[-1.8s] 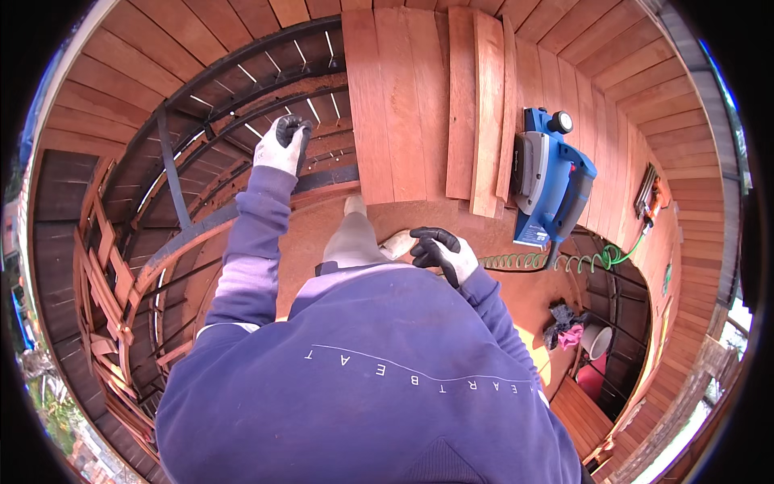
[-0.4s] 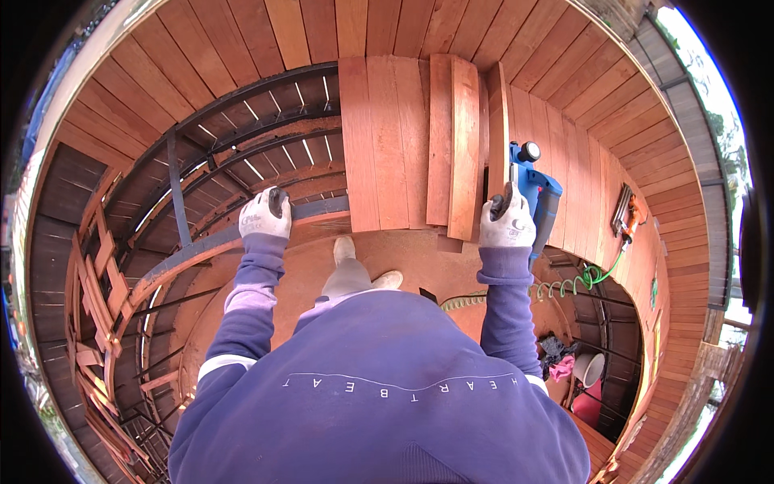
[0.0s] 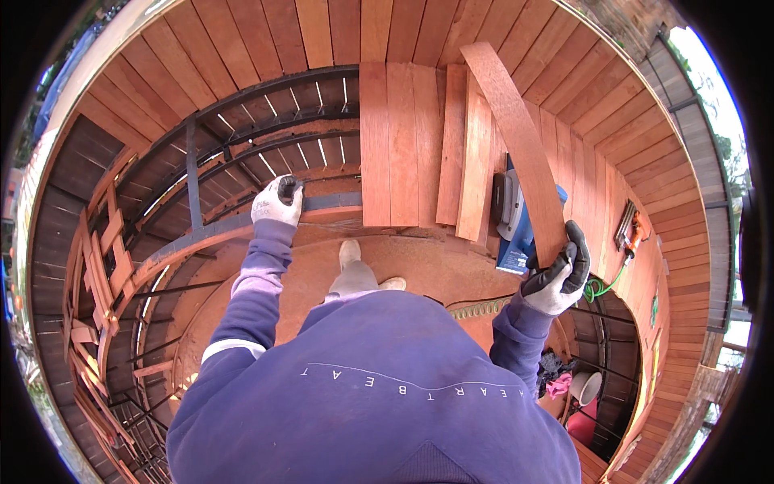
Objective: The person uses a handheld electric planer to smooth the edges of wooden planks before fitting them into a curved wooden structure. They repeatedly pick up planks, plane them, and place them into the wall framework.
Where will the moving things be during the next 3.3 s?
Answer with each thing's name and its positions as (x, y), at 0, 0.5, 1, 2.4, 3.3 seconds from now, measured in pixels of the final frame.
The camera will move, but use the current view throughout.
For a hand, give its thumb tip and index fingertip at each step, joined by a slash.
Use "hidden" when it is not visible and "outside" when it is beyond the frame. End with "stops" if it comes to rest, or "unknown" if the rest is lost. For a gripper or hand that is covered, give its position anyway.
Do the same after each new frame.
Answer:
reddish-brown wooden plank: (522, 145) (379, 177) (353, 167) (348, 150) (341, 147)
left hand: (300, 189)/(291, 179) (354, 160)/(359, 157) (334, 147)/(341, 151) (351, 117)/(350, 123) (353, 115)/(352, 121)
right hand: (573, 252)/(573, 230) (468, 258)/(441, 259) (404, 266)/(396, 266) (391, 266)/(388, 264) (387, 233)/(373, 248)

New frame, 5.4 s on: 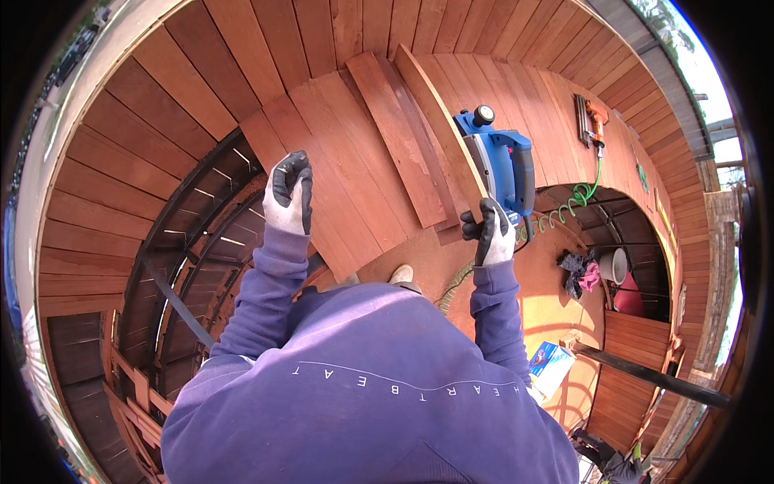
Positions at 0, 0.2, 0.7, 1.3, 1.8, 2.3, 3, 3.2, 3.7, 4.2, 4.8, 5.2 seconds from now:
pale orange wooden plank: (445, 127) (451, 135) (308, 202) (311, 213) (350, 173) (368, 152) (343, 122) stops
pinkish-brown wooden plank: (426, 145) (426, 145) (426, 145) (426, 145) (426, 145) (437, 154) (499, 182) (448, 155) (363, 155) (371, 154) (385, 157) (385, 157)
tapered reddish wooden plank: hidden hidden hidden hidden hidden hidden hidden hidden (440, 151) (438, 133) (301, 171) (277, 216)
brown wooden plank: (397, 139) (397, 139) (397, 139) (413, 144) stops
left hand: (306, 173)/(300, 156) (342, 179)/(341, 162) (310, 193)/(308, 182) (310, 196)/(305, 192) (347, 154)/(345, 153) (362, 156)/(341, 139) (472, 182)/(474, 179) (459, 180)/(447, 163) (363, 169)/(352, 159) (378, 189)/(352, 166) (292, 175)/(293, 171) (264, 209)/(266, 210)
right hand: (485, 206)/(481, 195) (501, 216)/(481, 214) (456, 258)/(460, 231) (438, 246)/(446, 219) (432, 254)/(437, 224) (474, 223)/(482, 202) (551, 265)/(550, 248) (501, 270)/(501, 251) (458, 219)/(448, 222) (483, 185)/(467, 190) (386, 299)/(381, 297) (407, 307)/(406, 305)

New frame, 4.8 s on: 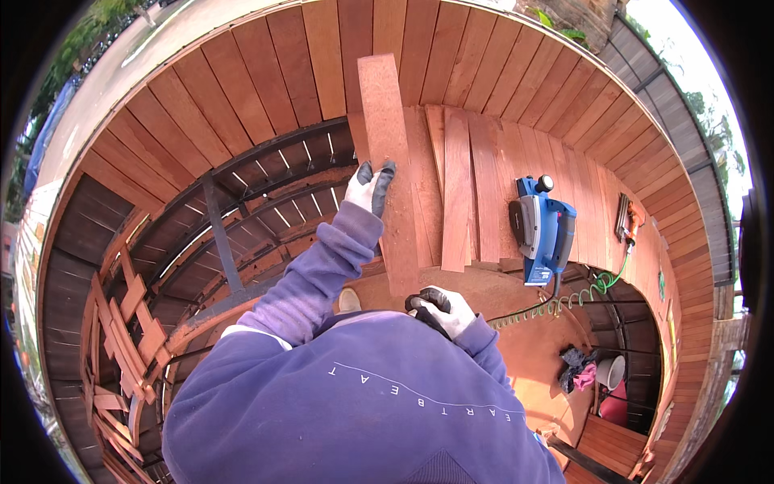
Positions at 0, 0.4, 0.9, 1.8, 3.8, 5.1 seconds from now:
tapered reddish wooden plank: (391, 172) (341, 207) (353, 203) (353, 203) (347, 191) (410, 181)
blue electric planer: (543, 232) (543, 232) (543, 232) (543, 232) (541, 229) (570, 241)
left hand: (390, 167)/(389, 166) (338, 193)/(337, 196) (354, 188)/(348, 190) (357, 171)/(346, 171) (327, 185)/(338, 190) (345, 163)/(323, 128)
right hand: (423, 303)/(418, 301) (425, 330)/(424, 329) (439, 344)/(438, 344) (436, 338)/(434, 338) (555, 213)/(561, 200) (516, 243)/(505, 229)

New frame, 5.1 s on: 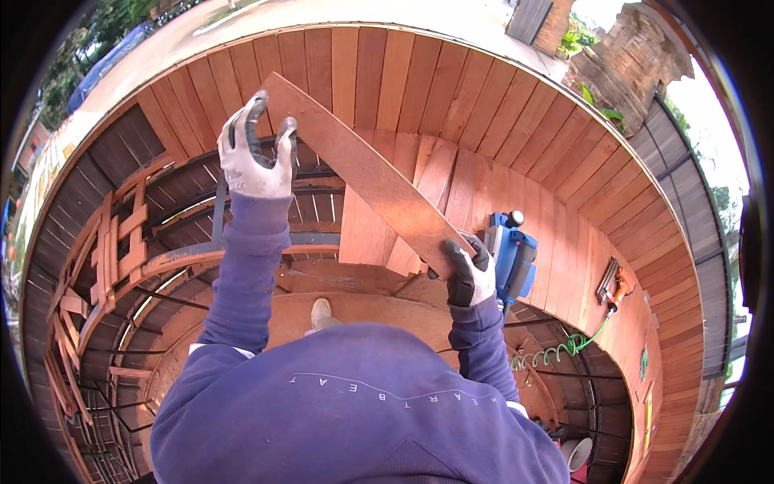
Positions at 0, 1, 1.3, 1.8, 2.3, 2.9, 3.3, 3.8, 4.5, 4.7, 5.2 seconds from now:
tapered reddish wooden plank: (369, 175) (319, 137) (269, 119) (222, 137) (224, 145) (224, 161) (246, 173) (248, 196) (213, 152) (215, 141) (243, 158)
blue electric planer: (512, 258) (526, 257) (458, 242) (275, 300) (271, 290) (274, 291) (277, 289) (282, 287) (267, 303) stops
left hand: (306, 133)/(296, 106) (309, 110)/(308, 115) (253, 83)/(261, 98) (200, 103)/(212, 110) (205, 117)/(214, 127) (214, 135)/(220, 156) (236, 163)/(245, 165) (235, 197)/(248, 191) (201, 129)/(208, 143) (200, 117)/(211, 131) (232, 139)/(234, 150)
right hand: (450, 246)/(446, 235) (561, 258)/(576, 239) (530, 281)/(551, 244) (334, 303)/(341, 269) (331, 293)/(323, 265) (334, 291)/(324, 265) (336, 291)/(331, 260) (340, 288)/(337, 257) (328, 309)/(328, 275) stops

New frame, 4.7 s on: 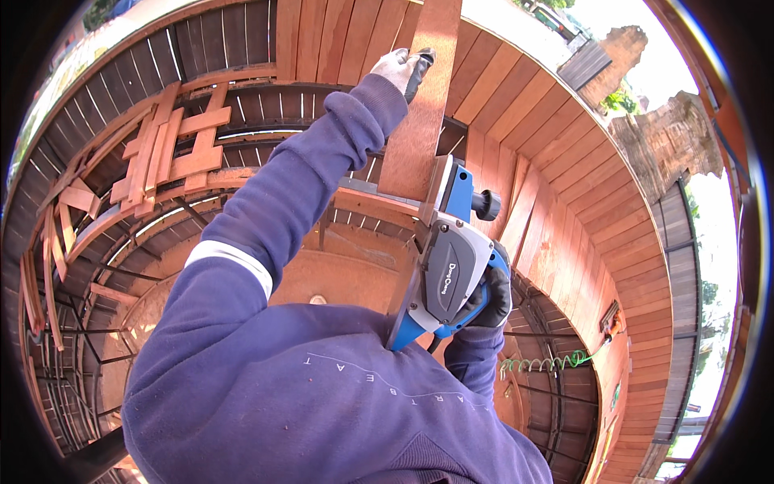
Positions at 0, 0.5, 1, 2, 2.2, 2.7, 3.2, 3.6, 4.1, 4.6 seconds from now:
tapered reddish wooden plank: (424, 82) (439, 112) (446, 148) (423, 99) (423, 82) (435, 114) (447, 160) (446, 179) (455, 190) (470, 189)
blue electric planer: (447, 258) (451, 258) (458, 255) (453, 252) (446, 252) (449, 251) (462, 247) (475, 240) (507, 212) (544, 179)
left hand: (431, 54)/(415, 70) (438, 90)/(430, 100) (443, 139)/(444, 142) (425, 76)/(419, 82) (428, 56)/(415, 69) (432, 96)/(425, 103) (429, 156)/(434, 153) (439, 189)/(428, 192) (439, 216)/(428, 215) (446, 227)/(441, 216)
right hand: (500, 272)/(497, 245) (499, 273)/(496, 247) (504, 276)/(502, 250) (501, 269)/(498, 241) (495, 266)/(491, 238) (495, 267)/(489, 241) (506, 270)/(505, 243) (519, 262)/(516, 235) (549, 236)/(541, 207) (580, 207)/(573, 181)

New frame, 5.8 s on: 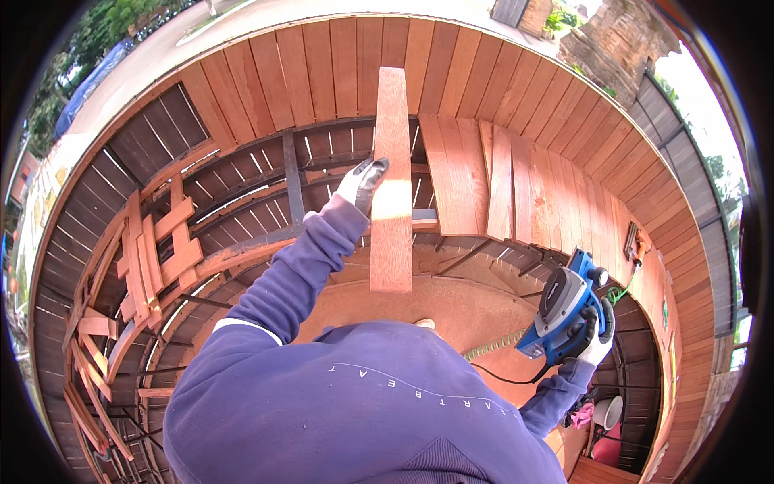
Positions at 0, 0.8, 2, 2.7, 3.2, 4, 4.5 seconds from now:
tapered reddish wooden plank: (392, 179) (418, 177) (411, 186) (415, 179) (409, 184) stops
blue electric planer: (565, 309) (567, 338) (493, 396) (472, 405) (458, 409) (451, 414) hidden
left hand: (385, 163)/(390, 166) (413, 164)/(412, 161) (396, 178)/(424, 181) (397, 173)/(425, 169) (419, 166)/(412, 168) (421, 168)/(413, 169) (402, 154)/(401, 161)
right hand: (594, 309)/(605, 300) (589, 332)/(596, 331) (500, 397)/(509, 397) (457, 412)/(465, 413) (452, 416)/(458, 417) (440, 415)/(448, 416) (473, 389)/(482, 387)

